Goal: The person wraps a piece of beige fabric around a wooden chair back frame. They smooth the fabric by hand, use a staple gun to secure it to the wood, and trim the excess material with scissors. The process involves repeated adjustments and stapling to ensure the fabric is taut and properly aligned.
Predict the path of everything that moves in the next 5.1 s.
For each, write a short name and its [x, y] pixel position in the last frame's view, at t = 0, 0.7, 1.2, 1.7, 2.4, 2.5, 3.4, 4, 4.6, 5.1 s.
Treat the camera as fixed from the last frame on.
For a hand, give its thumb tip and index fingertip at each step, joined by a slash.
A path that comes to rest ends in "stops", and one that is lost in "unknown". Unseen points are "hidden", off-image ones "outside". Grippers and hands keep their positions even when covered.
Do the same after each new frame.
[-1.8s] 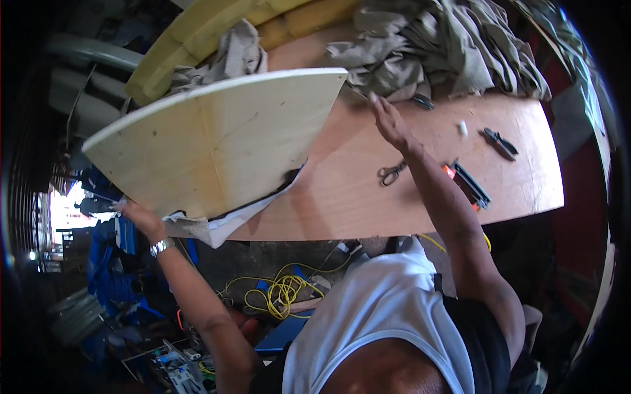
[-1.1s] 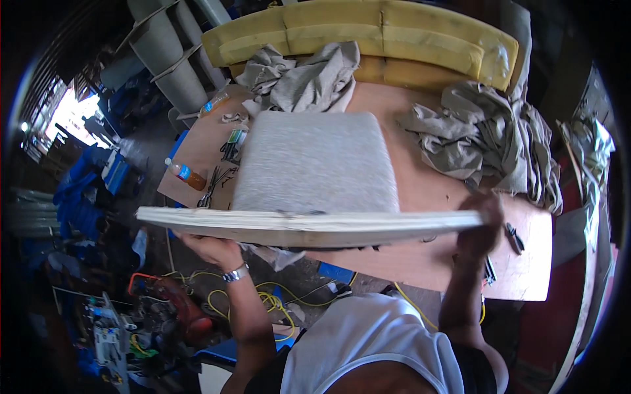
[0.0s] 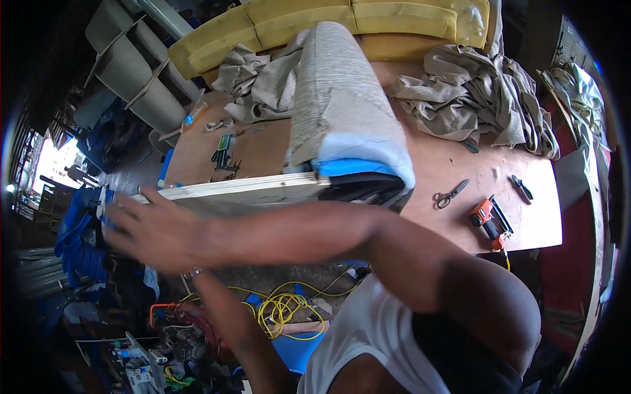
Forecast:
wooden chair frame with beige fabric cover: [330, 148] [313, 136] [318, 128] [311, 128] [320, 132] [321, 127] [367, 112] [318, 145] [347, 111] [346, 98]
left hand: [143, 239]/[149, 219] [182, 254]/[187, 243] [201, 254]/[204, 245] [205, 250]/[207, 242] [311, 170]/[294, 136] [319, 154]/[301, 112] [306, 148]/[303, 129] [245, 176]/[230, 181] [306, 145]/[285, 145] [346, 161]/[348, 157]
right hand: [134, 250]/[110, 230] [405, 137]/[391, 121] [400, 133]/[404, 104] [372, 141]/[372, 120] [378, 144]/[355, 126] [377, 148]/[358, 134] [453, 163]/[433, 159] [374, 152]/[371, 157] [369, 81]/[357, 65] [419, 89]/[386, 86]

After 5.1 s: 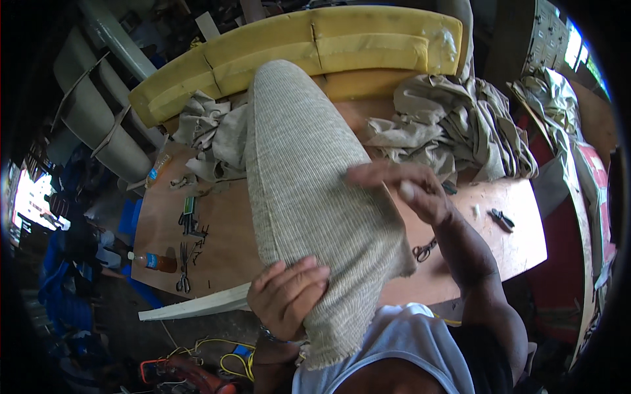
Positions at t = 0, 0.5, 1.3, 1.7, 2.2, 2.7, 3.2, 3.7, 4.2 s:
wooden chair frame with beige fabric cover: [315, 212] [318, 189] [317, 197] [311, 207] [322, 197] [329, 204] [376, 204] [330, 228] [326, 238]
dark metal scissors: [427, 248] [427, 248] [427, 248] [427, 248] [427, 248] [427, 248] [427, 248] [427, 248] [429, 274]
left hand: [321, 288]/[323, 287] [325, 322]/[334, 315] [335, 321]/[335, 318] [320, 318]/[318, 315] [316, 313]/[313, 309] [288, 319]/[287, 313] [384, 280]/[388, 285] [314, 290]/[316, 284] [279, 260]/[281, 247]
right hand: [406, 194]/[364, 185] [307, 55]/[307, 57] [286, 90]/[282, 81] [299, 180]/[273, 162] [331, 317]/[287, 263] [371, 269]/[345, 224] [422, 259]/[426, 258] [425, 266]/[432, 265] [424, 273]/[433, 269]

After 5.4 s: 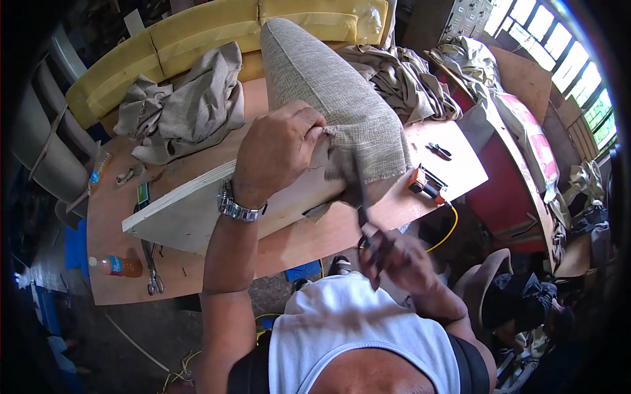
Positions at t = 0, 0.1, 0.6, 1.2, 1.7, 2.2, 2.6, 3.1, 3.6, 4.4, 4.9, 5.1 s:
wooden chair frame with beige fabric cover: [320, 113] [318, 106] [327, 110] [333, 110] [341, 107] [342, 112] [354, 110] [343, 118] [342, 116] [317, 111] [332, 122] [342, 130]
dark metal scissors: [361, 209] [401, 190] [359, 204] [352, 185] [371, 175] [368, 174] [384, 234] [395, 197] stops
left hand: [316, 130]/[318, 123] [319, 131]/[321, 125] [318, 141]/[320, 137] [312, 144]/[317, 139] [307, 126]/[307, 120] [301, 126]/[298, 120] [313, 136]/[317, 122] [283, 151]/[302, 124] [293, 156]/[304, 125] [318, 139]/[315, 125] [315, 140]/[303, 125] [315, 144]/[303, 126]
right hand: [408, 246]/[374, 256] [437, 224]/[399, 235] [380, 236]/[357, 254] [349, 219]/[349, 232] [384, 207]/[377, 225] [375, 204]/[368, 225] [394, 255]/[391, 260] [389, 215]/[388, 215] [362, 218]/[350, 191] [350, 123]/[335, 150] [341, 157]/[332, 173] [331, 166]/[320, 164]

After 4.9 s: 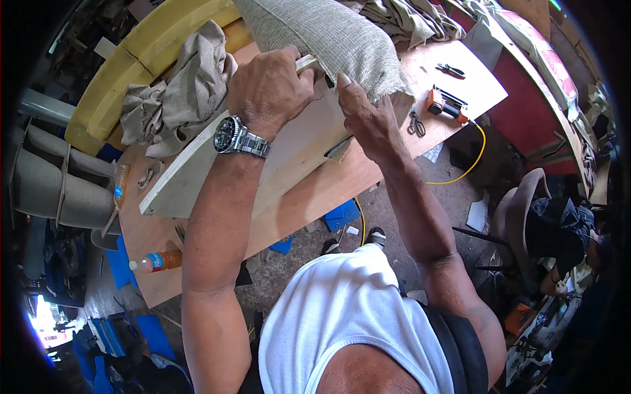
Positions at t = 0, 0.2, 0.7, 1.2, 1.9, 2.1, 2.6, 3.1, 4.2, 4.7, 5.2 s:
wooden chair frame with beige fabric cover: [320, 49] [334, 56] [326, 55] [325, 47] [310, 52] [307, 84] [312, 49] [306, 41] [302, 47] [304, 45] [305, 74]
left hand: [308, 71]/[292, 61] [309, 75]/[292, 62] [325, 99]/[318, 107] [338, 65]/[333, 88] [325, 128]/[315, 130] [325, 136]/[311, 135] [337, 139]/[320, 125] [333, 137]/[314, 124] [317, 130]/[304, 125] [322, 116]/[314, 119] [310, 104]/[305, 115]
right hand: [340, 80]/[336, 100] [333, 92]/[323, 96] [321, 100]/[313, 118] [325, 130]/[326, 130] [371, 66]/[364, 75] [334, 56]/[330, 63] [331, 10]/[319, 7] [344, 76]/[306, 72] [304, 29]/[272, 16] [326, 91]/[304, 68] [184, 162]/[144, 143]

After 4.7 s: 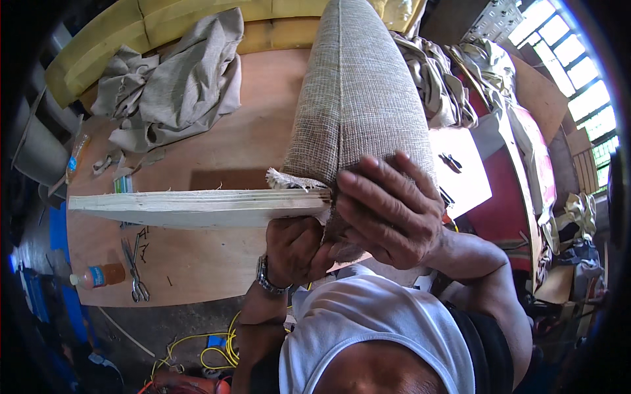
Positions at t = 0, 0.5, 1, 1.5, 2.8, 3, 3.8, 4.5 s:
wooden chair frame with beige fabric cover: [350, 138] [342, 201] [334, 167] [343, 174] [340, 157] [346, 154] [309, 148] [326, 140]
orange and black staple gun: [446, 207] [446, 207] hidden hidden [439, 200] [467, 185] [382, 275] [353, 276]
left hand: [332, 240]/[320, 235] [326, 225]/[312, 228] [344, 255]/[314, 251] [313, 256]/[293, 255] [291, 218]/[277, 235] [301, 214]/[282, 228] [318, 212]/[296, 222] [306, 198]/[283, 212]
right hand: [356, 231]/[345, 193] [149, 261]/[95, 207] [140, 220]/[133, 211] [142, 241]/[147, 213] [435, 204]/[438, 204] [464, 187]/[464, 193] [435, 289]/[397, 245] [407, 276]/[400, 242]

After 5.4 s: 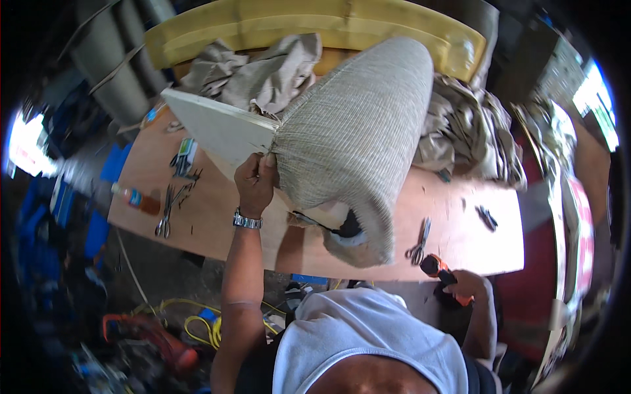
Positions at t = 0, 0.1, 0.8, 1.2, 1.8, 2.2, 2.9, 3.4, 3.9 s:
wooden chair frame with beige fabric cover: [340, 138] [337, 135] [354, 143] [347, 145] [343, 141] [348, 148] [343, 151] [315, 160] [344, 142]
orange and black staple gun: [444, 277] [455, 262] [460, 237] stops
left hand: [267, 158]/[264, 172] [252, 171]/[260, 170] [251, 194]/[260, 182] [229, 171]/[236, 168] [252, 171]/[248, 172] [258, 171]/[271, 178] [262, 164]/[279, 173] [241, 165]/[238, 168] [263, 165]/[263, 164]
right hand: [445, 292]/[448, 286] [455, 277]/[459, 268] [442, 125]/[440, 109] [309, 76]/[306, 75] [372, 41]/[363, 39] [375, 91]/[362, 56] [334, 134]/[311, 91] [432, 237]/[439, 217] [452, 247]/[457, 245]

